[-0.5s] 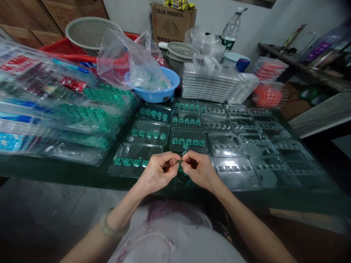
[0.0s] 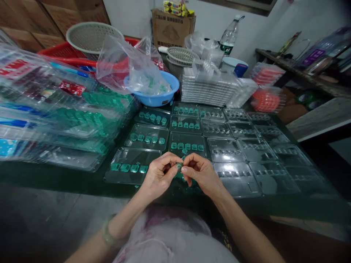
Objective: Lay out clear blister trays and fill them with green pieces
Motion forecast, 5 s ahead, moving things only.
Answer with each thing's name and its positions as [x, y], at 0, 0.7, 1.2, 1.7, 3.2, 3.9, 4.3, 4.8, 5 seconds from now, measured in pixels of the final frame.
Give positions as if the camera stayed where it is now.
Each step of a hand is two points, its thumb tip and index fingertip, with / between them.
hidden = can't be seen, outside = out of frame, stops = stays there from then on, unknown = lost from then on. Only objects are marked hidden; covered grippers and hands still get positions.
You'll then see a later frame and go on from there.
small green square piece: [180, 167] [180, 159] [206, 112] stops
left hand: [179, 166]/[183, 164] [179, 157]/[179, 166] [177, 149]/[181, 151] [168, 153]/[170, 152] [169, 164]/[172, 160] [179, 175]/[180, 170] [179, 172]/[180, 166] [187, 165]/[187, 160] [186, 166]/[185, 162]
right hand: [183, 169]/[185, 167] [181, 163]/[179, 159] [206, 116]/[206, 113] [208, 110]/[207, 110] [208, 110]/[210, 114] [189, 160]/[185, 161] [195, 158]/[192, 158] [189, 162]/[188, 154] [189, 161]/[188, 157]

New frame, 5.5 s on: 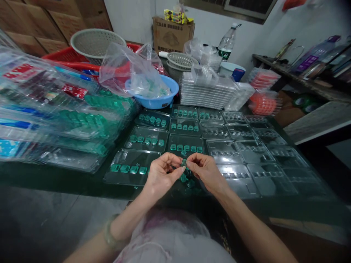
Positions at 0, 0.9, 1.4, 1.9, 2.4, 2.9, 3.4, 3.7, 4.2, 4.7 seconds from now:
small green square piece: [184, 163] [183, 157] [212, 111] [210, 117] stops
small green square piece: hidden hidden hidden hidden hidden [192, 155] [190, 157] [191, 159] [189, 155] [197, 141]
left hand: [185, 168]/[181, 165] [183, 152]/[181, 152] [174, 149]/[175, 149] [175, 153]/[176, 154] [182, 165]/[186, 162] [184, 166]/[185, 163] [191, 160]/[188, 155] [191, 160]/[189, 156] [188, 151]/[184, 153] [188, 146]/[187, 143]
right hand: [187, 163]/[188, 166] [185, 160]/[182, 158] [214, 112]/[212, 112] [212, 116]/[211, 117] [205, 127]/[203, 122] [198, 160]/[194, 155] [192, 160]/[192, 156] [193, 161]/[196, 162] [191, 161]/[192, 153] [202, 142]/[199, 138]

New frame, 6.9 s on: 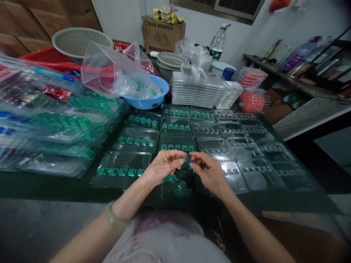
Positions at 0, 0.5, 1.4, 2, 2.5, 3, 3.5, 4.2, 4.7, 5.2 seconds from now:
small green square piece: [186, 160] [184, 157] [182, 162] [209, 126] [212, 115] stops
small green square piece: hidden hidden hidden hidden hidden hidden [191, 165] [192, 168] [185, 164] [177, 168]
left hand: [186, 160]/[187, 157] [185, 161]/[187, 156] [181, 156]/[176, 158] [177, 150]/[177, 151] [167, 147]/[168, 150] [170, 149]/[170, 151] [174, 170]/[176, 167] [178, 170]/[181, 167] [184, 168]/[185, 169] [177, 171]/[178, 177]
right hand: [192, 164]/[190, 155] [188, 163]/[186, 160] [188, 163]/[187, 160] [210, 127]/[210, 124] [211, 112]/[212, 112] [210, 114]/[211, 116] [204, 138]/[201, 134] [196, 166]/[191, 166] [188, 167]/[186, 165] [181, 168]/[178, 170]

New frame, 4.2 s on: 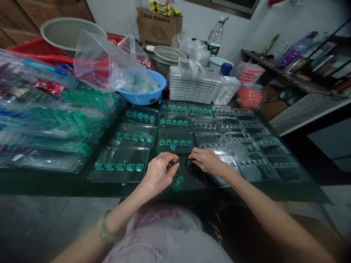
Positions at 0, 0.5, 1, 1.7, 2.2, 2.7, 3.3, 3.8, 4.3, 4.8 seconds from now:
small green square piece: [190, 161] [183, 157] [176, 161] [173, 161] [169, 160] [174, 161] [194, 124] stops
left hand: [177, 164]/[179, 161] [182, 162]/[183, 163] [175, 164]/[177, 170] [170, 164]/[177, 160] [174, 160]/[173, 155] [177, 159]/[177, 159] [155, 155]/[157, 154] [162, 169]/[165, 162] [167, 176]/[171, 169] [176, 163]/[177, 160]
right hand: [194, 160]/[189, 160] [186, 161]/[184, 158] [179, 162]/[176, 164] [177, 163]/[174, 164] [175, 166]/[171, 158] [177, 163]/[176, 158] [195, 125]/[194, 123] [195, 127]/[195, 121] [177, 184]/[184, 182] [179, 172]/[177, 167]

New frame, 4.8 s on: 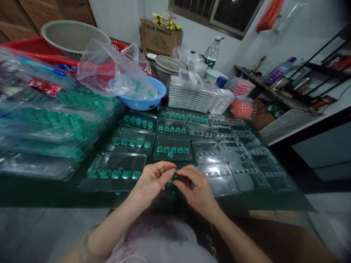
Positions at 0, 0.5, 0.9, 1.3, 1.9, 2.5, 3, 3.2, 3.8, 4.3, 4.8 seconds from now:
small green square piece: [175, 176] [194, 140] [197, 132] stops
small green square piece: hidden hidden hidden hidden hidden [175, 172] [190, 160] [178, 167] [173, 170] [174, 173] [177, 171]
left hand: [176, 171]/[176, 169] [174, 158]/[173, 158] [167, 164]/[166, 163] [165, 164]/[164, 164] [163, 183]/[167, 172] [171, 175]/[169, 175] [172, 185]/[172, 178] [177, 176]/[179, 167] [173, 175]/[178, 168] [173, 178]/[177, 177] [179, 176]/[177, 176]
right hand: [178, 181]/[176, 175] [195, 144]/[194, 139] [199, 134]/[198, 131] [198, 134]/[200, 133] [199, 134]/[198, 133] [173, 179]/[170, 170] [191, 161]/[188, 156] [183, 165]/[177, 160] [180, 171]/[176, 170] [181, 176]/[178, 176] [181, 172]/[182, 176]

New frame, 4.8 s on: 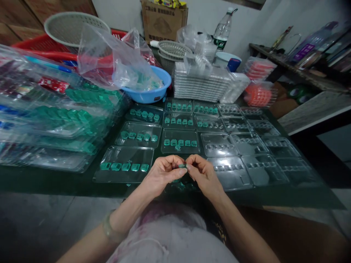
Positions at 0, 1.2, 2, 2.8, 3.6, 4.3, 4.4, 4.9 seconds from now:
small green square piece: [183, 166] [182, 163] [210, 123] stops
small green square piece: hidden hidden hidden [186, 181] [186, 173] [187, 171] [186, 172] [192, 175]
left hand: [186, 170]/[184, 170] [183, 155]/[180, 154] [170, 154]/[171, 155] [172, 179]/[176, 177] [188, 170]/[188, 176] [185, 174]/[189, 173] [186, 175]/[187, 176] [190, 175]/[187, 177]
right hand: [188, 166]/[189, 170] [186, 170]/[184, 166] [212, 124]/[209, 123] [191, 182]/[189, 178] [190, 177]/[187, 172] [191, 172]/[189, 164] [191, 174]/[188, 165] [194, 180]/[194, 176]

